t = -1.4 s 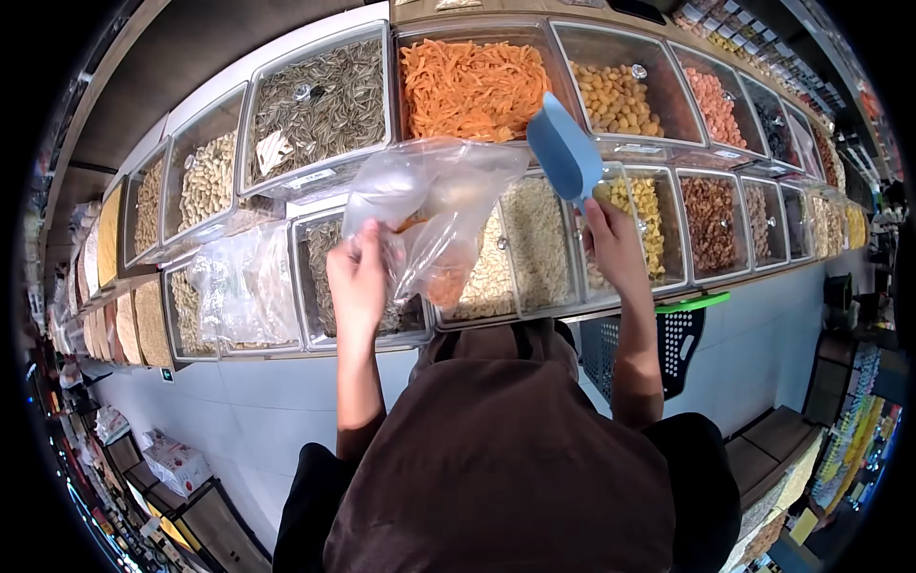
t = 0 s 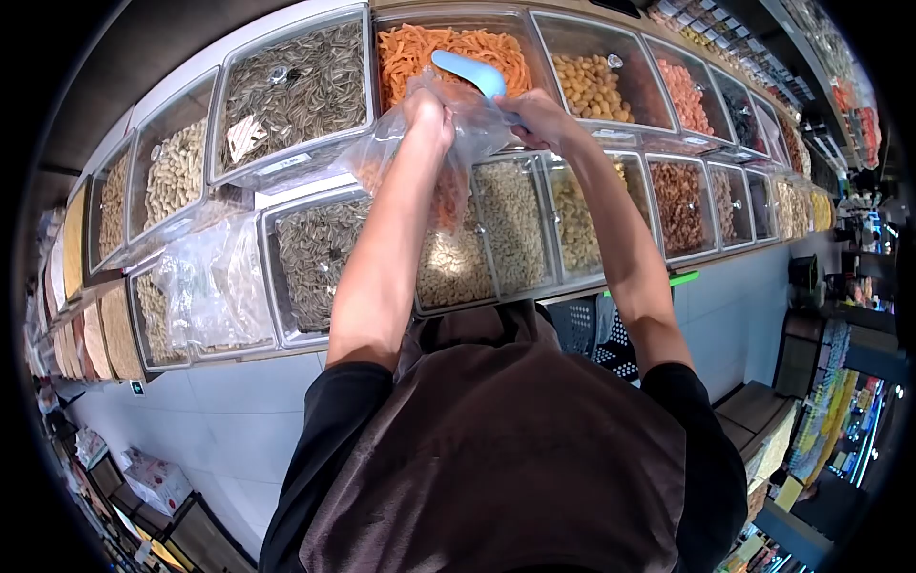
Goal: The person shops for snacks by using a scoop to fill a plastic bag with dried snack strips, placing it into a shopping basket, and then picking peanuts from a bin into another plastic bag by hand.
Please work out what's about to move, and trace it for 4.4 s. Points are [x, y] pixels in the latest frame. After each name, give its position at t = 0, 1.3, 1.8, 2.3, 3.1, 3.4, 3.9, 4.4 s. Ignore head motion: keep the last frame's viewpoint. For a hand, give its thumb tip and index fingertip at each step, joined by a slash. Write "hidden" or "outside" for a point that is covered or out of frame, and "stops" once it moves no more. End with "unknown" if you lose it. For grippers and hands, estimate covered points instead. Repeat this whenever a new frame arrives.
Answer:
light blue plastic scoop: [472, 74] [510, 64] [481, 83] [468, 218] [388, 229] [401, 115] [476, 85] [471, 83]
clear plastic bag of orange snack strips: [422, 155] [427, 183] [431, 213] [390, 224] [334, 272] [355, 246] [348, 286] [357, 286]
left hand: [420, 82]/[434, 77] [337, 164]/[361, 136] [352, 193]/[355, 178] [327, 199]/[357, 186] [242, 282]/[260, 251] [234, 293]/[252, 269] [228, 337]/[247, 317] [266, 371]/[265, 344]
right hand: [495, 99]/[514, 124] [531, 84]/[517, 103] [545, 117]/[536, 169] [526, 235]/[530, 282] [459, 270]/[473, 256] [500, 175]/[496, 177] [508, 112]/[515, 103] [430, 179]/[438, 166]

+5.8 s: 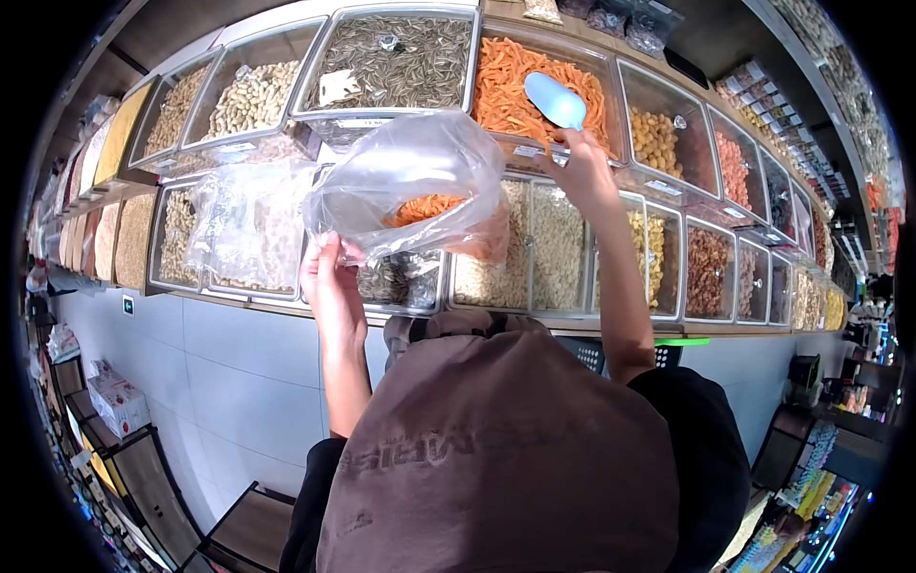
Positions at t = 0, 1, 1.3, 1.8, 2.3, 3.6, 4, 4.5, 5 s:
light blue plastic scoop: [558, 103] [558, 103] [558, 102] [563, 83] [551, 88] [542, 75] [574, 66] [541, 73] [524, 81]
clear plastic bag of orange snack strips: [415, 193] [430, 214] [437, 220] [458, 206] [500, 153] [466, 149] stops
left hand: [330, 236]/[339, 245] [392, 237]/[400, 250] [381, 243]/[389, 252] [433, 197]/[443, 205] [511, 78]/[513, 87] [492, 82]/[498, 91] [495, 84]/[493, 95] [503, 87]/[503, 96] [504, 78]/[505, 87]
right hand: [546, 156]/[561, 135] [487, 178]/[493, 163] [577, 124]/[590, 112] [576, 115]/[584, 112] [570, 126]/[569, 124] [568, 106]/[571, 100] [588, 96]/[594, 105] [553, 104]/[557, 108] [543, 116]/[550, 126]

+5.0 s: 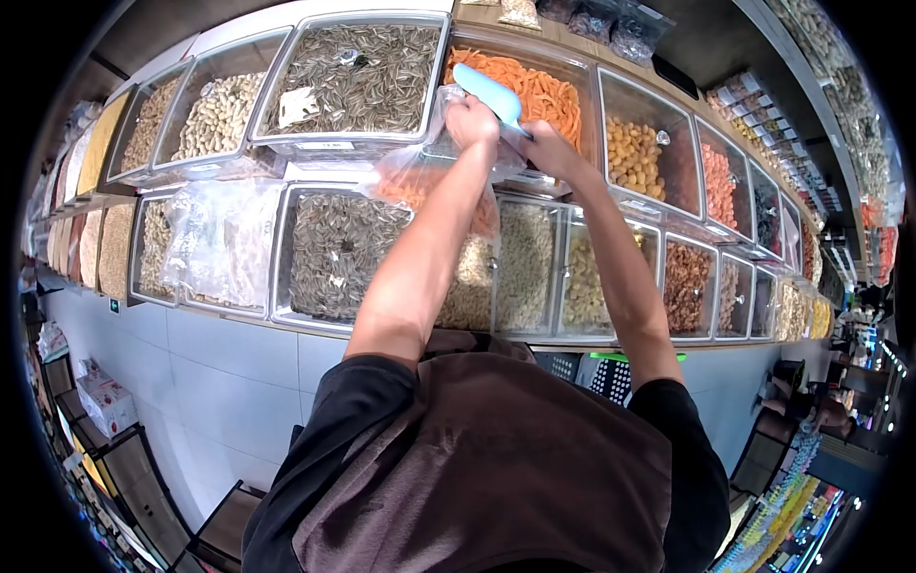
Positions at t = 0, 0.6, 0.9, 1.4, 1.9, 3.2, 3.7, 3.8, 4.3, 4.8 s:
light blue plastic scoop: [491, 96] [499, 100] [545, 77] [505, 107] [507, 108] [560, 81] [549, 147] [540, 173] [469, 171] [573, 106]
clear plastic bag of orange snack strips: [434, 169] [436, 176] [462, 178] [467, 176] [460, 169] [442, 241] [437, 219] [428, 223] [407, 239] [442, 233]
left hand: [467, 95]/[470, 103] [480, 108]/[478, 115] [458, 128]/[455, 134] [456, 116]/[464, 113] [495, 114]/[504, 123] [390, 276]/[390, 286] [417, 257]/[415, 270] [416, 254]/[415, 268] [399, 268]/[400, 282] [437, 314]/[424, 326]
right hand: [508, 136]/[517, 145] [522, 124]/[538, 149] [561, 104]/[552, 119] [535, 138]/[546, 142] [531, 139]/[550, 160] [598, 115]/[568, 131] [627, 198]/[587, 231] [611, 215]/[578, 262] [500, 223]/[528, 224] [591, 191]/[606, 188]

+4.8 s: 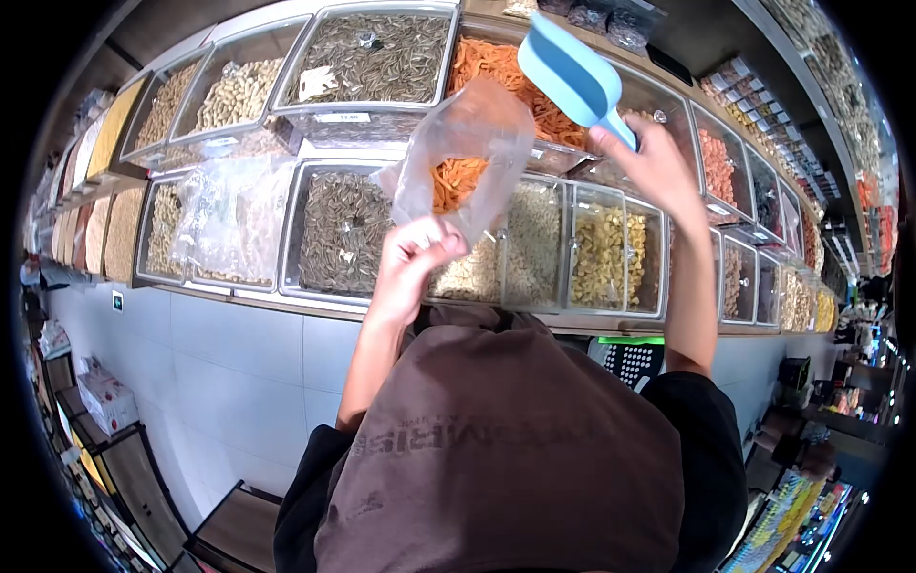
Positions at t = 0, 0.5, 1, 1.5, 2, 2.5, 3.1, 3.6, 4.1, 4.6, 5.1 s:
light blue plastic scoop: [574, 80] [514, 146] [509, 128] [519, 170] [541, 86] stops
clear plastic bag of orange snack strips: [461, 165] [457, 244] [460, 283] [480, 272] [511, 274] [639, 372] [579, 434] [571, 543] outside [607, 549] [610, 435]
left hand: [455, 242]/[441, 257] [475, 333]/[466, 338] [411, 295]/[401, 307] [349, 319]/[360, 334] [416, 330]/[433, 332] [512, 345]/[525, 352] [580, 518]/[568, 522] outside outside/[621, 558] [588, 545]/[585, 540] [608, 417]/[605, 413]
right hand: [595, 132]/[608, 138] [531, 226]/[541, 225] [546, 238]/[555, 248] [574, 243]/[569, 254] [570, 155]/[592, 126] [605, 354]/[624, 322] [527, 446]/[567, 404] [561, 535]/[577, 522] outside [609, 561]/[610, 552] [598, 446]/[602, 438]

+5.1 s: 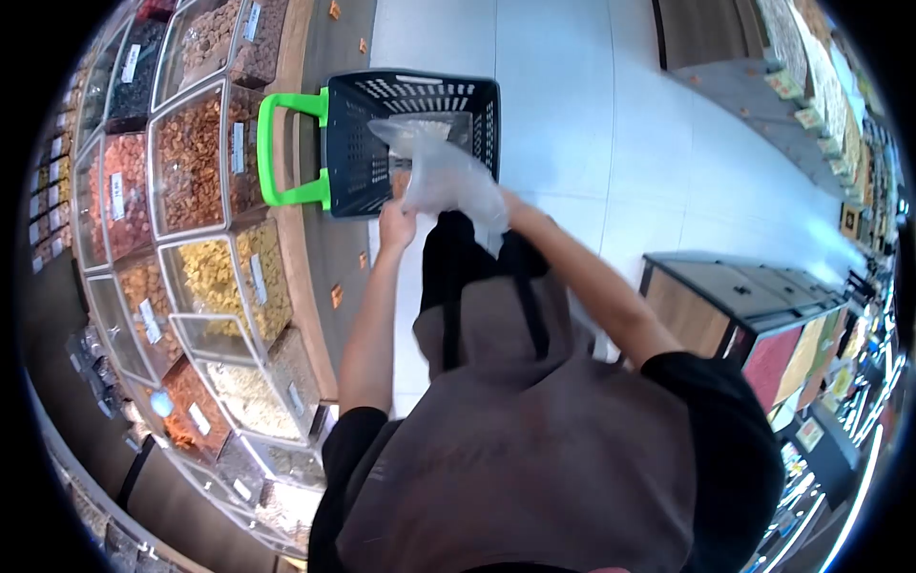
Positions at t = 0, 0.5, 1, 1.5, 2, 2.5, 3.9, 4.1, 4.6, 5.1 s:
clear plastic bag of orange snack strips: [451, 186] [436, 181] [403, 304] stops
black shopping basket with green handle: [408, 143] [408, 143] [409, 141] [399, 137] [443, 109] [480, 84] [503, 169] [501, 173] [489, 189] [466, 260]
left hand: [413, 206]/[411, 205] [418, 194]/[417, 193] [359, 147]/[359, 138] [272, 138]/[277, 104] [377, 174]/[369, 158] [548, 162]/[527, 143] [614, 130]/[592, 137] [618, 126]/[594, 121] [602, 123]/[574, 121] [544, 177]/[520, 189]
right hand: [464, 214]/[456, 199] [452, 203]/[455, 205] [456, 193]/[461, 197] [501, 164]/[507, 170] [480, 178]/[473, 146] [522, 165]/[529, 155] [584, 100]/[577, 61] [586, 110]/[575, 63] [569, 110]/[545, 68] [508, 170]/[472, 150]

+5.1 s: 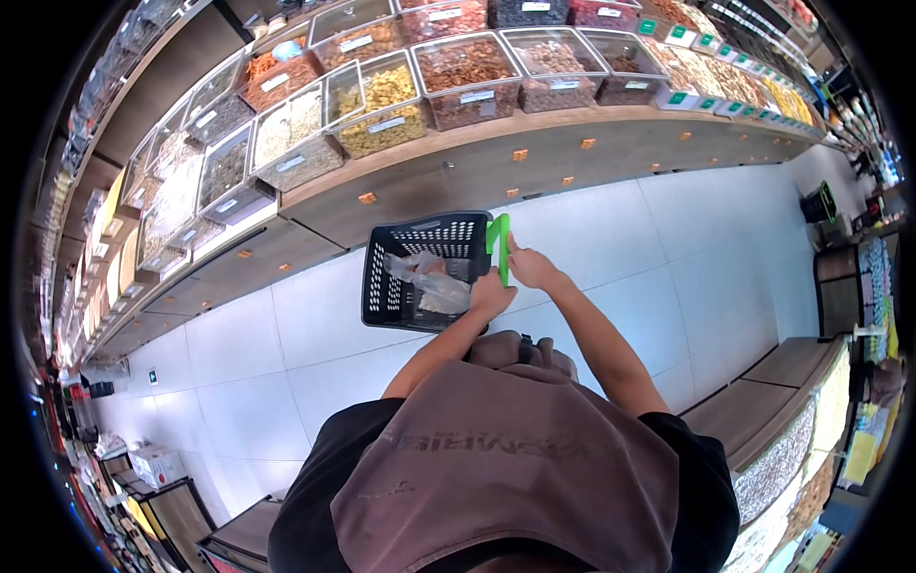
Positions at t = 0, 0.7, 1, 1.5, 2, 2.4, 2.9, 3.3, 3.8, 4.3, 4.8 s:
black shopping basket with green handle: [428, 271] [346, 268] [323, 267] [289, 273] [268, 266] [254, 260] [236, 268] [222, 275] [198, 299] [181, 304] [168, 305]
left hand: [513, 288]/[497, 278] [412, 262]/[407, 269] [392, 265]/[388, 270] [342, 277]/[341, 283] [322, 281]/[321, 285] [308, 279]/[307, 278] [275, 278]/[274, 282] [254, 277]/[257, 288] [222, 290]/[226, 298] [200, 303]/[203, 308] [185, 305]/[188, 312]
right hand: [508, 259]/[513, 233] [419, 260]/[400, 232] [380, 248]/[365, 238] [335, 266]/[334, 263] [306, 264]/[309, 264] [286, 264]/[289, 264] [270, 266]/[272, 264] [248, 265]/[250, 263] [219, 281]/[221, 277] [197, 293]/[199, 289] [183, 299]/[185, 296]

